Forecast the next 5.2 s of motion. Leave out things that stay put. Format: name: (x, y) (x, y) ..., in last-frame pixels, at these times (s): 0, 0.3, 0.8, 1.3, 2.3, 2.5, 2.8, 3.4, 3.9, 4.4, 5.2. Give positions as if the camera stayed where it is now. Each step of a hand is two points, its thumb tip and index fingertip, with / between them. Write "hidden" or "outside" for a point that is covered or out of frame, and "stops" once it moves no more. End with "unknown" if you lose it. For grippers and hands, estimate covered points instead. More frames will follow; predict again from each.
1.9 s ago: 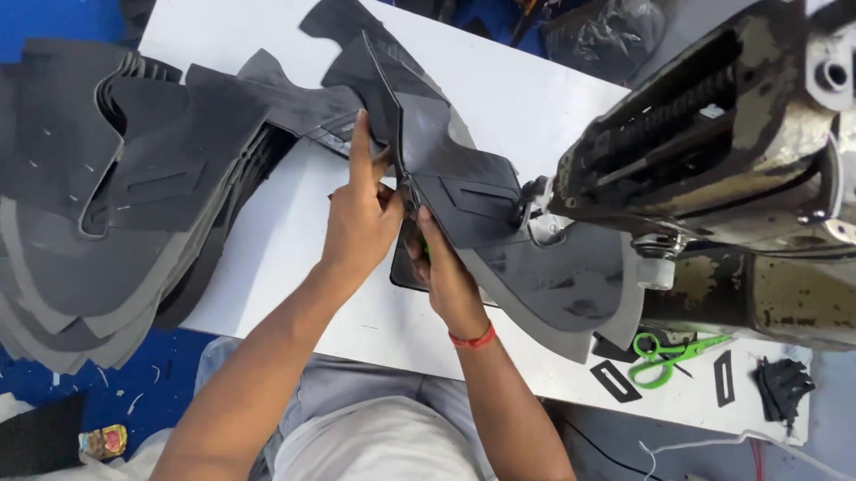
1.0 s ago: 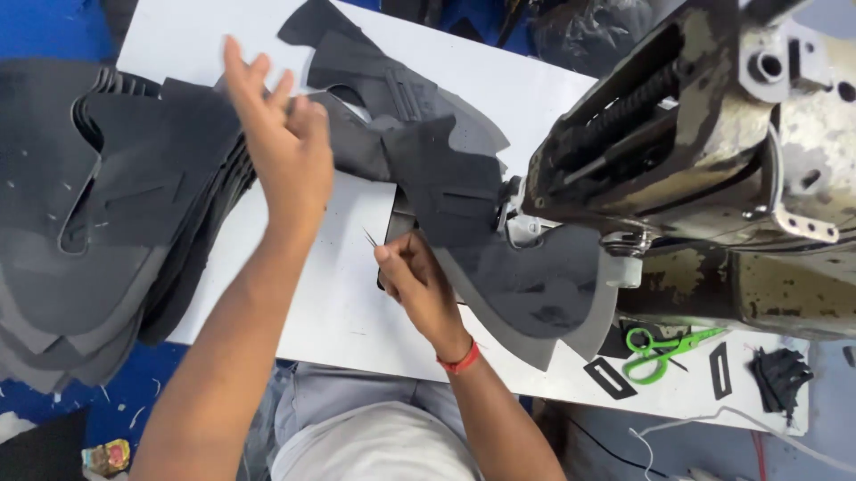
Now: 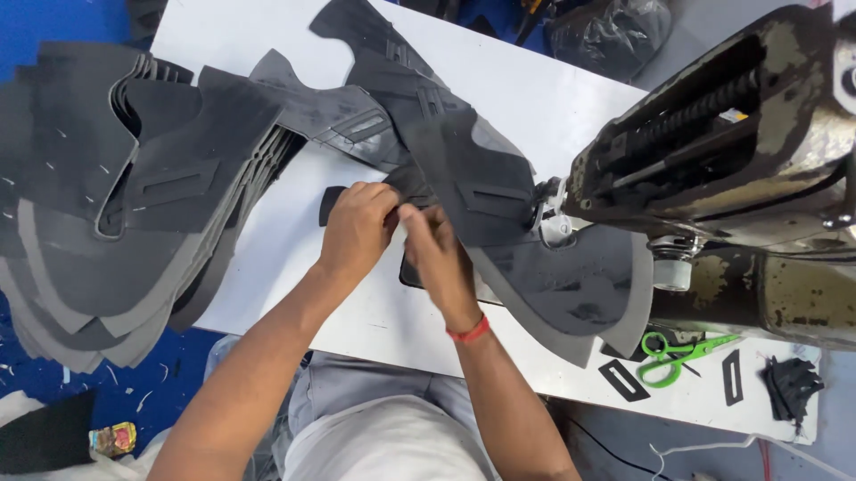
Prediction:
green thread snips: (404, 263) (405, 268) (456, 348) (564, 298) (578, 258) (595, 271) (562, 298) (584, 290) (594, 259) (602, 254) (623, 266)
dark grey shoe upper: (522, 243) (522, 243) (529, 242) (527, 254) (522, 207) (506, 188) (463, 242) (489, 263) (496, 245) (480, 227) (516, 201)
left hand: (391, 213)/(395, 206) (401, 176)/(405, 170) (525, 159)/(524, 107) (519, 263)/(512, 206) (522, 180)/(515, 144) (513, 160)/(484, 180) (520, 401)/(535, 399) (513, 255)/(508, 193) (520, 217)/(517, 158) (533, 176)/(552, 134) (533, 246)/(514, 218)
right hand: (409, 209)/(412, 230) (410, 276)/(416, 283) (436, 349)/(446, 299) (535, 286)/(559, 250) (554, 239)/(554, 233) (579, 251)/(593, 231) (527, 290)/(564, 240) (551, 280)/(560, 253) (567, 239)/(567, 225) (579, 238)/(586, 232) (593, 250)/(615, 239)

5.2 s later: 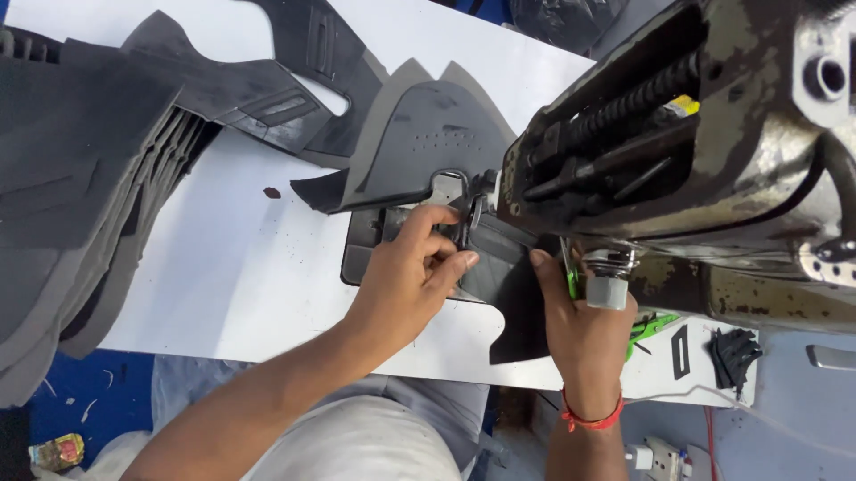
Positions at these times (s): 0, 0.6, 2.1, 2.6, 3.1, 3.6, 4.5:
green thread snips: (571, 273) (555, 296) (550, 248) (545, 313) (542, 258) (602, 311) (609, 351)
dark grey shoe upper: (461, 200) (464, 211) (458, 159) (445, 131) (438, 143) stops
black slotted patch: hidden hidden hidden hidden hidden (545, 291) (523, 289)
left hand: (473, 259)/(454, 226) (464, 233)/(454, 220) (467, 180)/(473, 116) (445, 176)/(422, 108) (70, 248)/(56, 227) (488, 324)/(480, 263) (514, 296)/(507, 293)
right hand: (540, 257)/(563, 242) (518, 286)/(541, 250) (523, 224)/(525, 231) (532, 299)/(542, 292) (536, 257)/(546, 255) (573, 295)/(574, 296) (568, 340)/(571, 345)

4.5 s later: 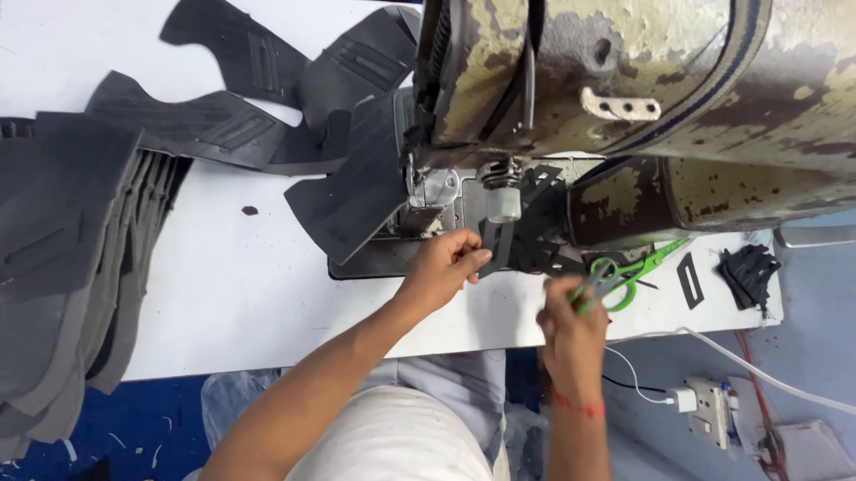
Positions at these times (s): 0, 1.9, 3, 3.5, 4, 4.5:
green thread snips: (593, 290) (527, 354) (583, 352) (503, 345) (530, 343) (511, 325)
dark grey shoe upper: (37, 267) hidden (427, 329) (439, 343) stops
black slotted patch: (495, 247) (491, 338) (533, 304) (443, 318) (434, 311) (433, 310)
right hand: (550, 289)/(554, 292) (490, 350)/(491, 344) (533, 334)/(547, 319) (461, 341)/(470, 320) (494, 326)/(494, 313) (478, 326)/(470, 305)

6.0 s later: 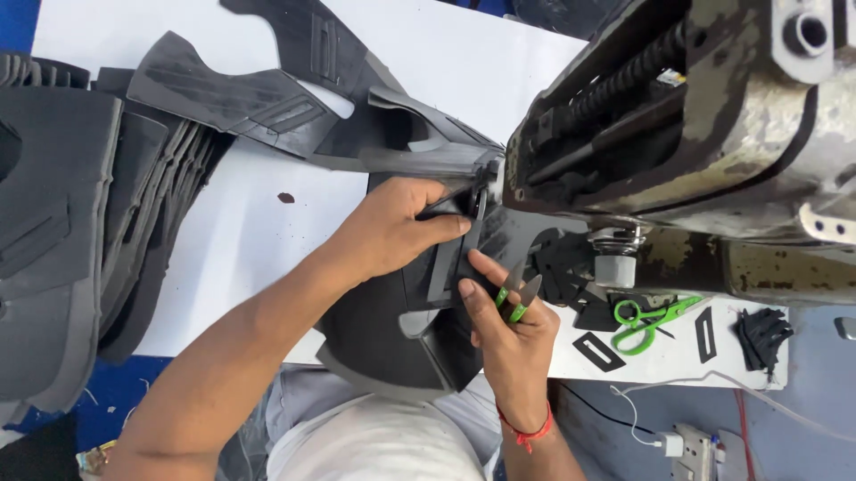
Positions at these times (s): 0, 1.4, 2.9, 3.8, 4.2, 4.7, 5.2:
green thread snips: (516, 294) (550, 268) (410, 272) (400, 294) (394, 306) (525, 286) (533, 271)
dark grey shoe upper: (415, 138) (415, 138) (252, 82) (227, 89) (330, 45) (351, 118) (351, 118)
dark grey shoe upper: (428, 294) (422, 232) (468, 231) (465, 233) (477, 235) (475, 255) (477, 228)
black slotted patch: (452, 261) (455, 167) (438, 187) (430, 187) (437, 195) (452, 242) (458, 215)
left hand: (464, 228)/(449, 231) (456, 198)/(461, 148) (339, 171)/(309, 104) (322, 184)/(282, 131) (318, 106)/(301, 50) (469, 272)/(441, 201) (471, 245)/(446, 169)
right hand: (467, 287)/(475, 258) (520, 244)/(537, 247) (412, 284)/(410, 278) (336, 197)/(337, 223) (364, 302)/(381, 264) (493, 279)/(507, 241) (499, 261)/(515, 226)

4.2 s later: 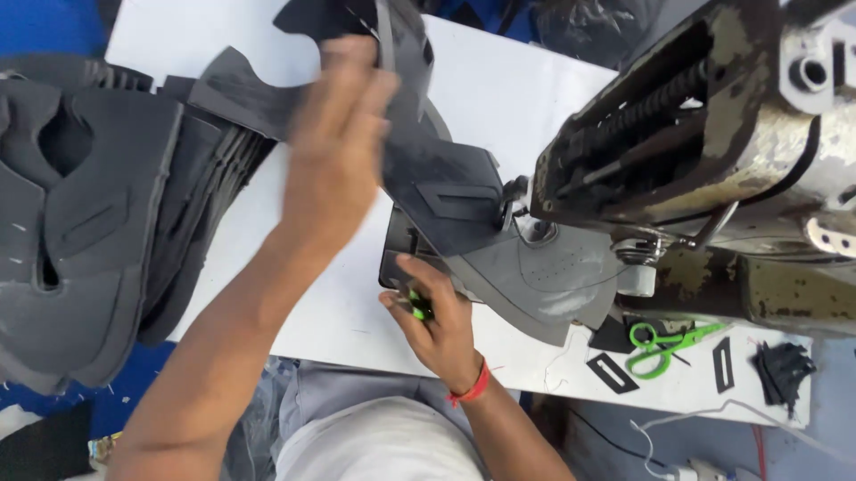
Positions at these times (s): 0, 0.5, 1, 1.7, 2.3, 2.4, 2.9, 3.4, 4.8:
green thread snips: (416, 305) (542, 291) (550, 276) (573, 267) (572, 292) (574, 287) (563, 270) (566, 240) (519, 313)
dark grey shoe upper: (381, 60) (389, 127) stops
dark grey shoe upper: (498, 240) (496, 259) (499, 233) (472, 196) (456, 287) (462, 287) (462, 265) (456, 235) (482, 223)
black slotted patch: (461, 202) (474, 246) (481, 220) (494, 235) (505, 249) (506, 248) (508, 230) (508, 181) (466, 156)
left hand: (361, 114)/(354, 63) (492, 272)/(467, 206) (494, 248)/(473, 177) (475, 175)/(445, 182) (480, 253)/(464, 194) (482, 263)/(467, 205) (480, 231)/(473, 176) (486, 181)/(493, 131) (459, 242)/(454, 196)
right hand: (387, 299)/(406, 263) (512, 283)/(526, 248) (519, 266)/(535, 233) (547, 246)/(569, 234) (537, 282)/(543, 248) (541, 279)/(550, 246) (529, 257)/(542, 228) (540, 223)/(538, 222) (489, 300)/(506, 270)

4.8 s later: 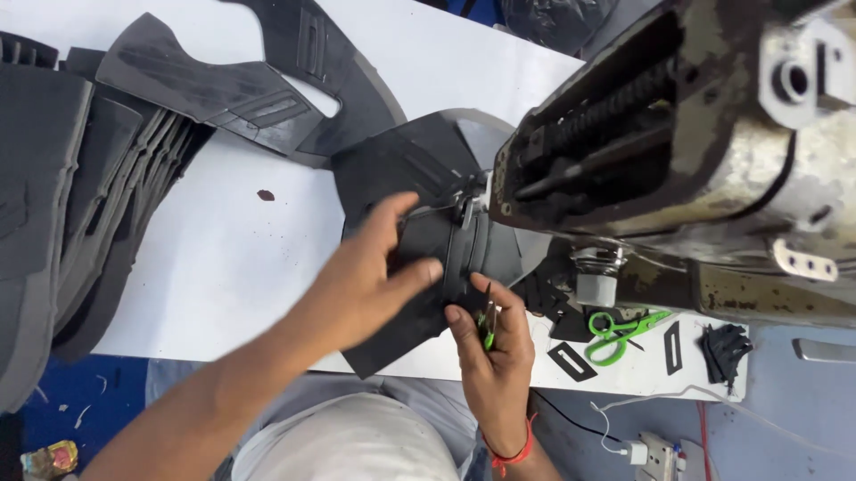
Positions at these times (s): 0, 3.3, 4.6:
green thread snips: (488, 325) (559, 385) (515, 395)
dark grey shoe upper: (448, 234) (437, 158) (437, 158)
dark grey shoe upper: (27, 247) (134, 347) (457, 397)
black slotted patch: (431, 163) (463, 82) (463, 82)
black slotted patch: hidden (541, 353) (467, 351)
left hand: (425, 253)/(419, 203) (130, 431)/(139, 361) (463, 362)/(469, 320)
right hand: (457, 311)/(475, 279) (538, 365)/(535, 350) (483, 381)/(490, 363)

